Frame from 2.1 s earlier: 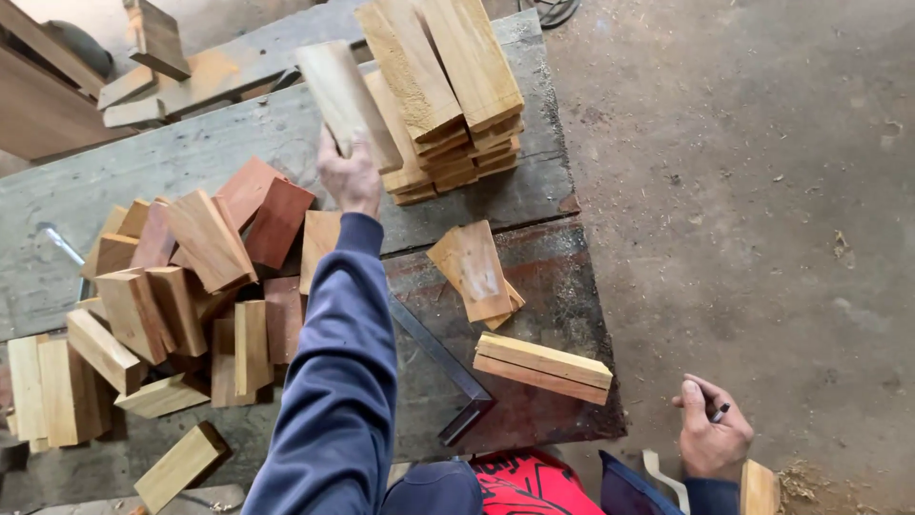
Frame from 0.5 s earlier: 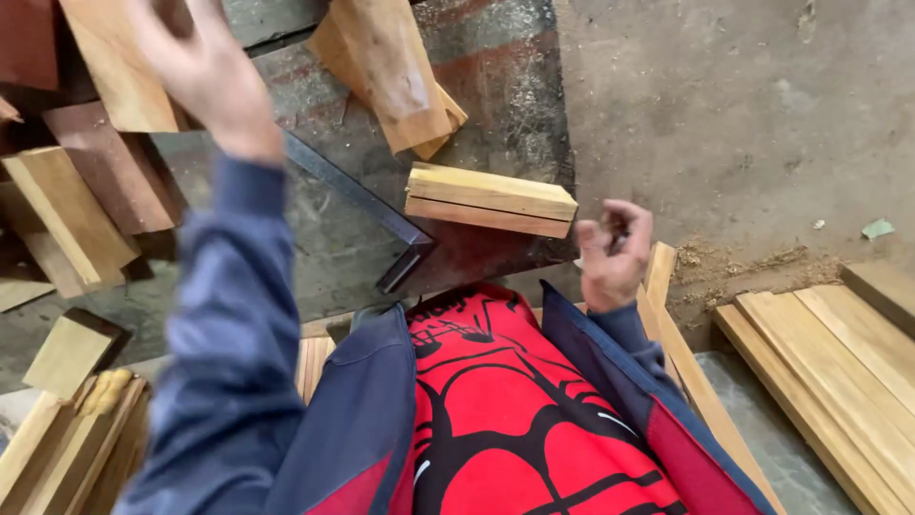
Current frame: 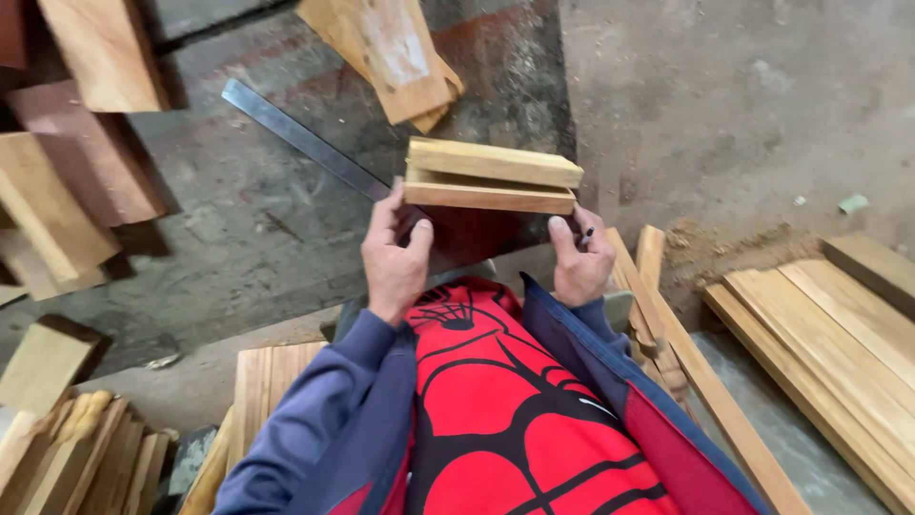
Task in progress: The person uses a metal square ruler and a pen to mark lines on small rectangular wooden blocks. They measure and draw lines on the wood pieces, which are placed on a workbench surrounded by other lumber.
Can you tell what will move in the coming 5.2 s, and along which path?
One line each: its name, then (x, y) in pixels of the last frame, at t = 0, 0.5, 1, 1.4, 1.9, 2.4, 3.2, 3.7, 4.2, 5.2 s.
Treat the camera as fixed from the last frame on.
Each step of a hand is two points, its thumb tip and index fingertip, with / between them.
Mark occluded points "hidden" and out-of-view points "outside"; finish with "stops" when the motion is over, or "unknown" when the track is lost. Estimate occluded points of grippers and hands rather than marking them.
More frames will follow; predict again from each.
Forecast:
orange-tan wooden block: (489, 196) (314, 312) (236, 325) (250, 284) (250, 304) (258, 291) (245, 256) (250, 244) (250, 242) (242, 238)
metal square ruler: (329, 157) (329, 157) (358, 170) (379, 156) (414, 355) (445, 415) (258, 240) (251, 221) stops
ballpoint pen: (586, 237) (440, 318) (444, 256) (446, 216) (483, 449) (416, 365) (330, 255) (332, 247) (332, 248) (318, 250)
left hand: (421, 229)/(401, 187) (252, 356)/(222, 359) (201, 360)/(181, 350) (215, 321)/(211, 314) (218, 337)/(190, 326) (233, 336)/(187, 314) (226, 242)/(226, 229) (236, 233)/(237, 225) stops
right hand: (556, 222)/(570, 205) (408, 301)/(408, 286) (397, 255)/(432, 234) (410, 216)/(448, 206) (441, 405)/(466, 418) (475, 442)/(477, 414) (310, 242)/(313, 228) (315, 238)/(316, 225) (316, 238)/(317, 226) (302, 245)/(306, 238)

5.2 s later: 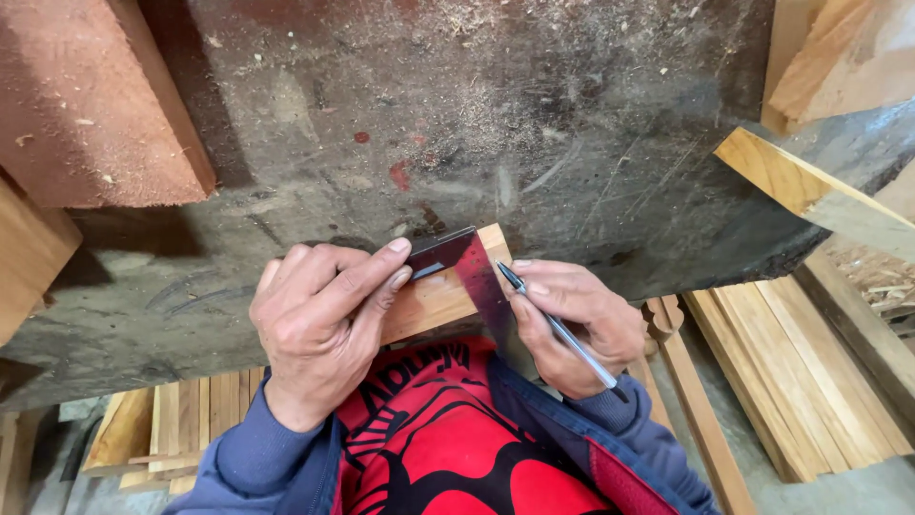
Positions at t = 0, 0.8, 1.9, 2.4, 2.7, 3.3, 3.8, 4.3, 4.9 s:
orange-tan wooden block: (429, 296) (426, 297) (434, 314) (424, 335) (406, 362) (410, 339) (411, 365) (398, 339) (406, 329)
metal square ruler: (482, 282) (479, 282) (484, 309) (483, 326) (518, 391) (831, 514) (483, 244) (496, 232) (497, 224)
ballpoint pen: (558, 326) (548, 334) (627, 402) (552, 303) (643, 442) outside (561, 367) (557, 361) (558, 358)
left hand: (397, 266)/(404, 252) (399, 264)/(403, 250) (401, 268)/(401, 259) (401, 276)/(401, 261) (447, 411)/(462, 393) (428, 371)/(435, 320) (481, 427)/(442, 357) (466, 400)/(499, 361) (478, 393)/(509, 354)
right hand: (508, 299)/(526, 295) (500, 297)/(515, 292) (586, 352)/(562, 343) (515, 283)/(511, 281) (589, 412)/(559, 409) (744, 511)/(746, 467) (490, 377)/(484, 350) (494, 364)/(486, 348) (500, 359)/(491, 341)

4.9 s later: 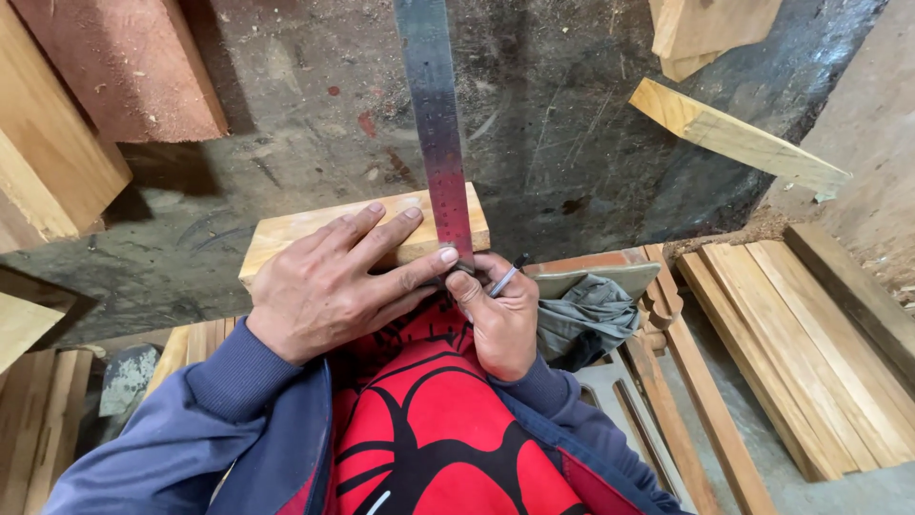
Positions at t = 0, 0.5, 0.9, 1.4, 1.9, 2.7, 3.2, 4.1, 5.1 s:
orange-tan wooden block: (365, 232) (369, 235) (369, 232) (365, 240) (372, 244) (445, 249) (416, 261) (433, 214) (411, 188)
metal square ruler: (442, 157) (443, 158) (448, 157) (447, 165) (439, 167) (871, 357) (850, 457) (423, 158) (458, 172)
ballpoint pen: (505, 278) (509, 277) (594, 312) (510, 313) (502, 298) (822, 488) outside (505, 200) (527, 205)
left hand: (429, 295)/(449, 255) (433, 295)/(452, 256) (432, 293)/(452, 257) (432, 299)/(454, 256) (436, 306)/(452, 264) (389, 285)/(428, 238) (380, 282)/(384, 253) (495, 272)/(450, 203) (468, 216)/(464, 185)
right hand: (454, 276)/(450, 267) (453, 277)/(450, 267) (596, 299)/(543, 274) (492, 298)/(495, 284) (466, 281)/(458, 286) (823, 443)/(864, 423) (801, 485)/(805, 469) (473, 214)/(470, 202) (499, 205)/(480, 196)

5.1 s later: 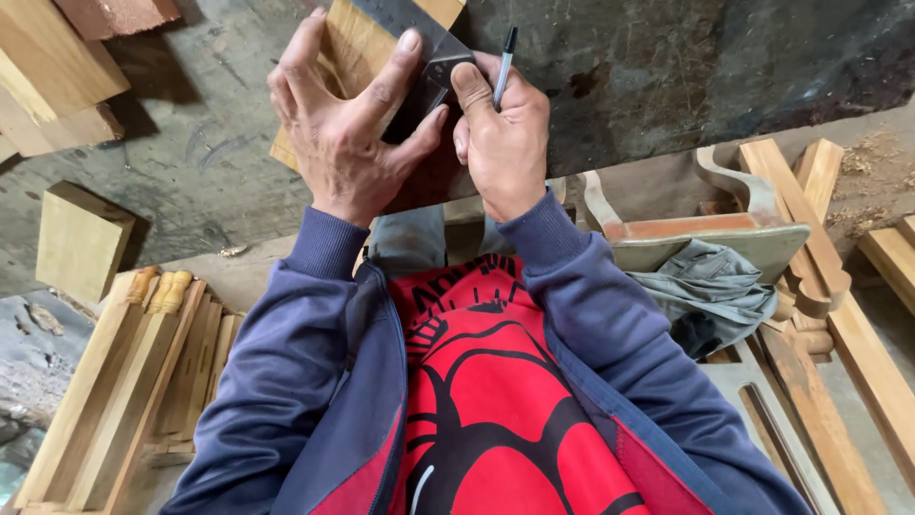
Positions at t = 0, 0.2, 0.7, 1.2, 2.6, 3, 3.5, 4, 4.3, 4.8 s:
orange-tan wooden block: (360, 60) (359, 59) (360, 59) (360, 60) (324, 87) (329, 87) (313, 87) (314, 133) (326, 115) (337, 115)
metal square ruler: (403, 26) (405, 25) (404, 24) (406, 25) outside outside outside outside (656, 262) (570, 219)
ballpoint pen: (505, 67) (503, 68) (504, 67) (505, 68) (397, 36) (507, 52) (767, 275) outside (838, 335) (688, 233)
left hand: (440, 98)/(408, 39) (440, 100)/(408, 39) (441, 99)/(406, 38) (442, 98)/(408, 39) (421, 98)/(392, 40) (419, 96)/(393, 43) (341, 138)/(264, 70) (304, 145)/(306, 159) (323, 147)/(307, 136) (346, 169)/(312, 111)
right hand: (459, 64)/(447, 65) (459, 64)/(446, 64) (461, 63)/(447, 63) (461, 64)/(446, 65) (383, 44)/(371, 33) (452, 31)/(485, 50) (800, 55)/(789, 50) outside (691, 291)/(713, 249) (590, 184)/(605, 169)

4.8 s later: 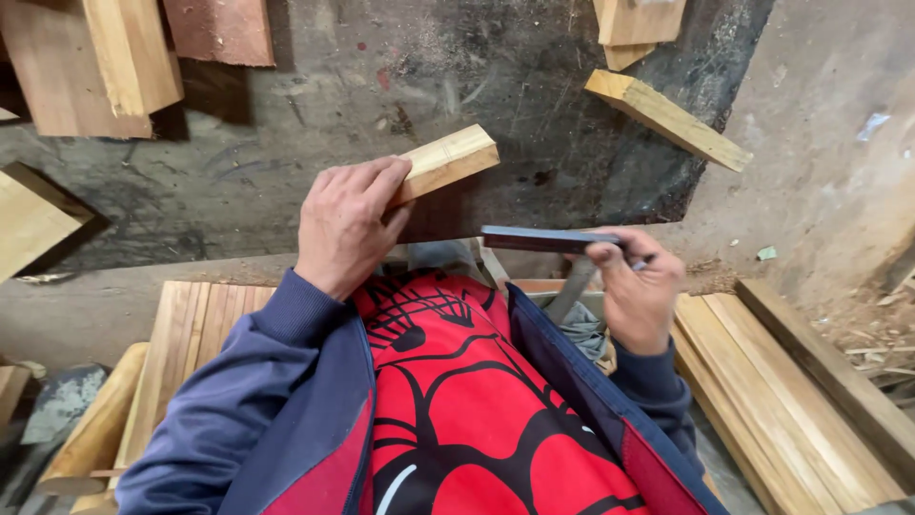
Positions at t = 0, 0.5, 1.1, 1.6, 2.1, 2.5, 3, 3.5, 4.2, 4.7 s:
orange-tan wooden block: (422, 169) (430, 168) (445, 178) (442, 182) (443, 181) (449, 184) (448, 183) (449, 184) (439, 188) (433, 185)
metal square ruler: (575, 255) (482, 188) (496, 216) (488, 223) (491, 220) (491, 219) (489, 219) (489, 219) (489, 219) (479, 215)
ballpoint pen: (639, 265) (557, 172) (531, 168) (528, 164) (529, 165) (579, 185) (600, 224) (588, 218) (537, 215) (552, 216)
left hand: (412, 205)/(408, 163) (409, 141)/(414, 134) (442, 164)/(438, 150) (437, 166)/(434, 156) (440, 166)/(434, 155) (438, 166)/(433, 156) (435, 165)/(430, 155) (435, 165)/(431, 155) (432, 167)/(431, 161) (427, 163)/(425, 155)
right hand: (594, 236)/(593, 230) (518, 151)/(506, 141) (499, 161)/(491, 148) (498, 161)/(492, 150) (498, 160)/(491, 151) (569, 165)/(536, 161) (644, 215)/(571, 204) (611, 205)/(562, 195) (523, 213)/(527, 202) (563, 197)/(556, 204)

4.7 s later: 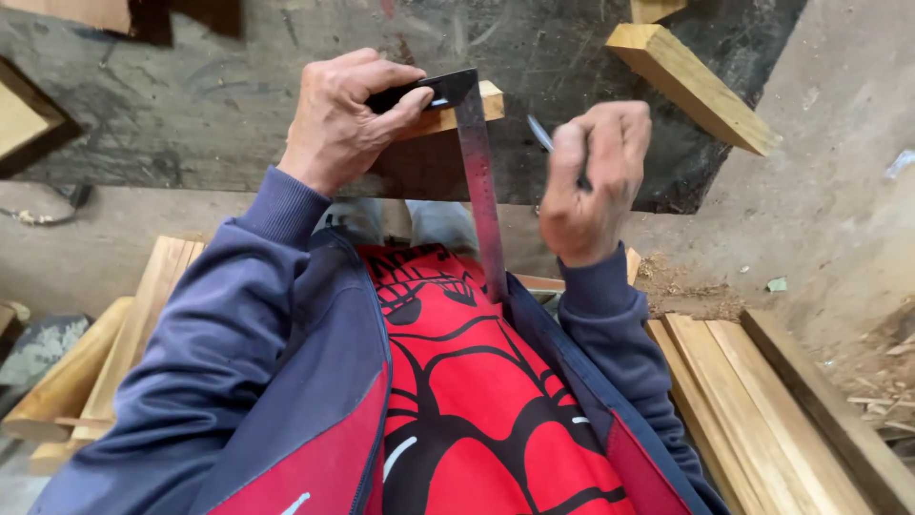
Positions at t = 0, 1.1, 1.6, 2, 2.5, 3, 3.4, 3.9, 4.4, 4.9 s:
orange-tan wooden block: (429, 117) (402, 111) (389, 107) (367, 105) stops
metal square ruler: (476, 157) (603, 150) (757, 258) (644, 192) (589, 170) (586, 165) (607, 164) stops
ballpoint pen: (555, 150) hidden (684, 276) (566, 239) (558, 241) (595, 186) (549, 153) (538, 151) stops
left hand: (424, 88)/(423, 81) (451, 137)/(436, 52) (384, 105)/(379, 88) (507, 229)/(502, 195) (514, 152)/(519, 148) (511, 147)/(519, 132) (506, 150)/(511, 126) (510, 152)/(505, 117) (508, 152)/(509, 128) (513, 154)/(507, 164)
right hand: (569, 126)/(561, 138) (586, 230)/(558, 244) (764, 242)/(766, 246) (641, 178)/(629, 208) (606, 162)/(596, 188) (686, 151)/(601, 160) (526, 136)/(532, 137) (522, 133)/(519, 136) (505, 141)/(512, 139) (509, 131)/(530, 157)

